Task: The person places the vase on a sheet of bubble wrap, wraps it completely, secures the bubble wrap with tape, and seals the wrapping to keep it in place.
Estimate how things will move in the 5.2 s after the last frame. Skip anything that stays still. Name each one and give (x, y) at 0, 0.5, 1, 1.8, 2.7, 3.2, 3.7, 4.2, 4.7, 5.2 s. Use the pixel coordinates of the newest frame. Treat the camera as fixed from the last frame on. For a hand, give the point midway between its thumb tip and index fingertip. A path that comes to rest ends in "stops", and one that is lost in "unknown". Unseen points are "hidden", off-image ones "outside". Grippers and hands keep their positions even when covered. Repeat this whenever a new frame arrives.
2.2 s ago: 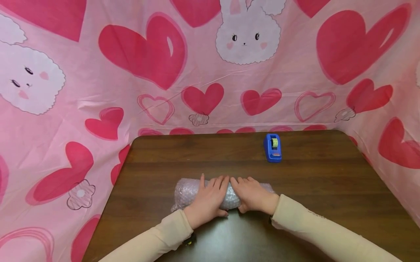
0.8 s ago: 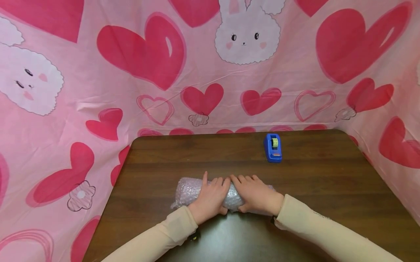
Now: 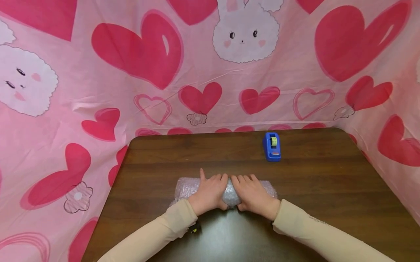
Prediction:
right hand: (235, 196) (234, 193) (236, 196) (235, 192) (238, 191) (236, 186) (237, 185) (240, 184) (275, 147) (277, 150)

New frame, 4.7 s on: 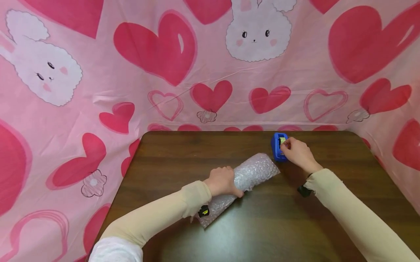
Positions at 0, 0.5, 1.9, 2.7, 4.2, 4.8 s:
right hand: (284, 147) (286, 150) (290, 158) (289, 156) (283, 162) (283, 166)

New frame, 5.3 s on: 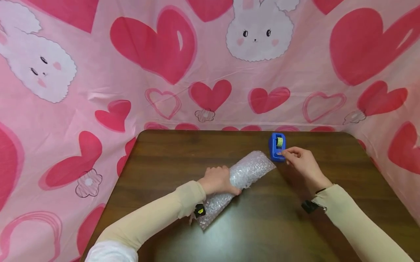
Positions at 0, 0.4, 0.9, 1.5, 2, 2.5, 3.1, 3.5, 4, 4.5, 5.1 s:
strip of clear tape: (280, 154) (267, 156) (246, 171) (240, 176) (238, 178) (241, 178) (245, 180) (244, 184) (243, 184) (242, 182) (240, 180)
right hand: (284, 153) (270, 156) (249, 171) (242, 179) (241, 184) (248, 185) (247, 182) (247, 187) (247, 187) (246, 186) (244, 184)

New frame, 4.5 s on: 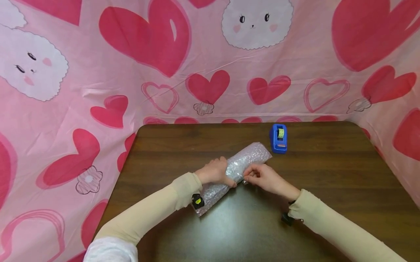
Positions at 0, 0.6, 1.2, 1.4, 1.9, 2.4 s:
strip of clear tape: (242, 176) (240, 174) (238, 167) hidden hidden hidden
right hand: (246, 180) (244, 177) (241, 172) (237, 170) (237, 169) (252, 168)

